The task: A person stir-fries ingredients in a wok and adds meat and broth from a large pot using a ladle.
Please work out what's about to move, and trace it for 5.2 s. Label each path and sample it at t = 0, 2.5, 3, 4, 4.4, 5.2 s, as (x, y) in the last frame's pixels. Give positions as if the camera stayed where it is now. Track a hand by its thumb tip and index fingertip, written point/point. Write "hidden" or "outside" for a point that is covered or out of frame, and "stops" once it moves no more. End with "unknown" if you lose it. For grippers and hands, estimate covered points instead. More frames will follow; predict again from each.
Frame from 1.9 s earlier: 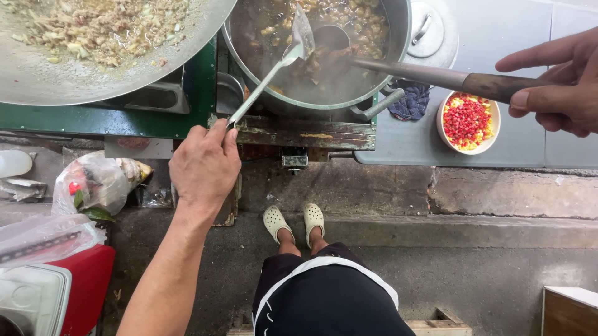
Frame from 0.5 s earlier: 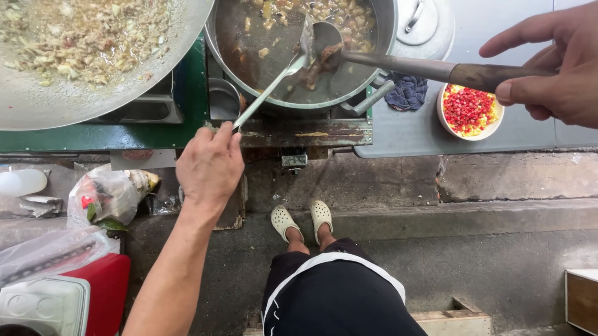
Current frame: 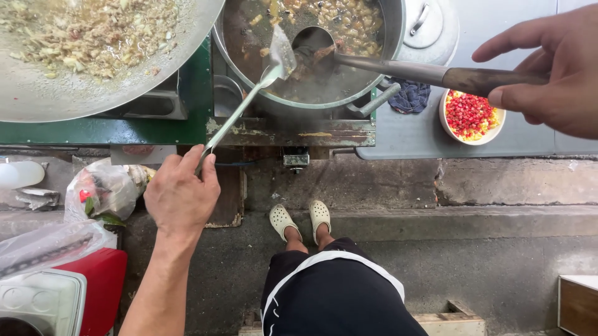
metal spatula: (254, 91) outside outside outside outside (210, 272)
long metal ladle with wooden handle: (411, 71) outside outside outside outside (472, 51)
scoop of brown meat pieces: (320, 55) outside outside hidden hidden hidden
left hand: (210, 157)/(200, 147) outside outside outside outside outside
right hand: (494, 97)/(476, 58) outside outside outside outside (521, 110)/(514, 85)

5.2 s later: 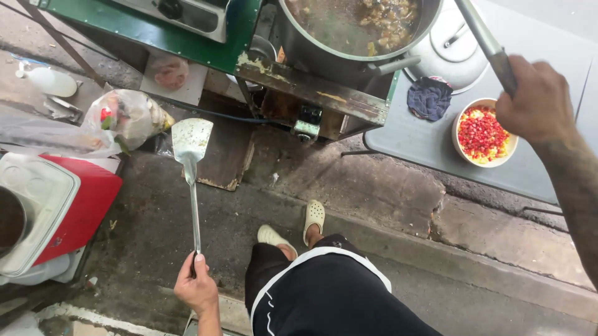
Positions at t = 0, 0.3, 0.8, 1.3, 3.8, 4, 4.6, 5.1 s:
metal spatula: (192, 187) (194, 161) (201, 119) (202, 127) outside outside outside outside
long metal ladle with wooden handle: (481, 33) outside outside (420, 15) (369, 45) (367, 42) (364, 37) (363, 36)
left hand: (197, 256)/(193, 253) (193, 228)/(189, 226) (180, 180)/(178, 177) (185, 189)/(182, 187) outside outside outside outside
right hand: (512, 96)/(512, 73) (474, 47)/(468, 15) (411, 8)/outside (450, 22)/(443, 24) (414, 103)/(403, 74) (410, 105)/(402, 76) stops

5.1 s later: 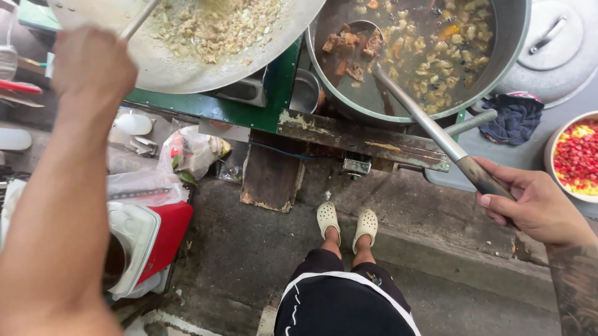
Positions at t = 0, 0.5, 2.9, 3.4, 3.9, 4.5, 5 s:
metal spatula: (145, 13) (143, 5) hidden hidden hidden (141, 38) (149, 38)
long metal ladle with wooden handle: (416, 112) (418, 115) (475, 61) (454, 98) (447, 112) (440, 120) (423, 90)
left hand: (116, 47)/(107, 54) (133, 21)/(117, 25) unknown
right hand: (478, 199)/(469, 158) (477, 204)/(470, 162) (526, 91)/(496, 58) (504, 113)/(473, 96) (516, 139)/(479, 118) (510, 165)/(484, 135) (445, 134)/(441, 118)

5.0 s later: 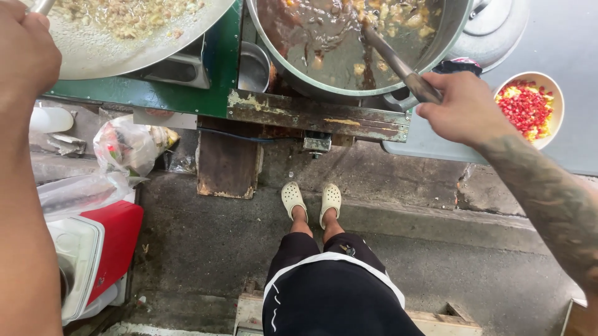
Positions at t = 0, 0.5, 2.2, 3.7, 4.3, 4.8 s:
metal spatula: (43, 6) outside (40, 6) (41, 9) (43, 20) (46, 22)
long metal ladle with wooden handle: (394, 62) (377, 26) (386, 102) (375, 82) (385, 52) (406, 16)
left hand: (36, 13)/(34, 34) (41, 11)/(34, 35) (26, 22)/(23, 28) (28, 23)/(27, 35) (29, 33)/(39, 47) (41, 42)/(36, 55)
right hand: (420, 109)/(413, 92) (390, 61)/(396, 64) (437, 155)/(419, 123) (411, 168)/(413, 131) (433, 123)/(426, 85) (449, 55)/(436, 26)

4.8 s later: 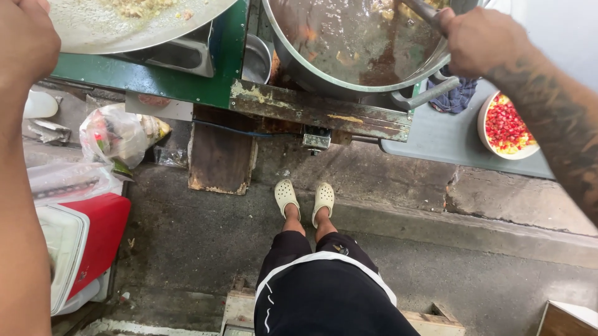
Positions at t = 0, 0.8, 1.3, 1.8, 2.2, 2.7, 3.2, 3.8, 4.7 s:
long metal ladle with wooden handle: (422, 11) (438, 70) (442, 85) (436, 99) (427, 103) (420, 95) (439, 81) (457, 83) (414, 159)
brown meat chunk: hidden hidden hidden hidden hidden hidden hidden (370, 10) (335, 72)
left hand: (37, 11)/(30, 24) (36, 32)/(39, 31) (34, 4)/(32, 15) (30, 5)/(29, 19) (30, 6)/(28, 18) (29, 8)/(29, 21) (28, 7)/(30, 28) (27, 7)/(27, 21) (26, 3)/(29, 26)
right hand: (464, 52)/(451, 23) (492, 84)/(466, 73) (519, 113)/(488, 90) (520, 145)/(489, 113) (506, 161)/(481, 125) (502, 166)/(484, 128) (500, 169)/(504, 129) (521, 182)/(516, 138) (479, 290)/(487, 239)

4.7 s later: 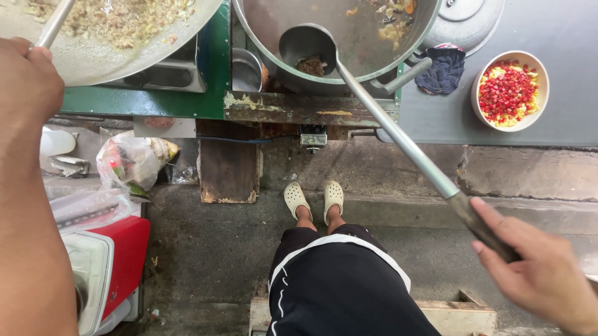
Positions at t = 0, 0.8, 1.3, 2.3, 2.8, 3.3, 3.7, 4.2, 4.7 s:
metal spatula: (58, 19) (79, 51) hidden hidden hidden hidden (61, 62) stops
long metal ladle with wooden handle: (397, 135) (414, 127) (313, 180) outside outside (275, 253) (453, 21) outside (368, 11)
brown meat chunk: (311, 65) (321, 53) (223, 183) hidden hidden hidden hidden hidden hidden
left hand: (37, 47)/(42, 67) (68, 92)/(66, 85) unknown
right hand: (476, 250)/(476, 200) (505, 251)/(494, 203) (441, 235)/(416, 200) outside outside unknown

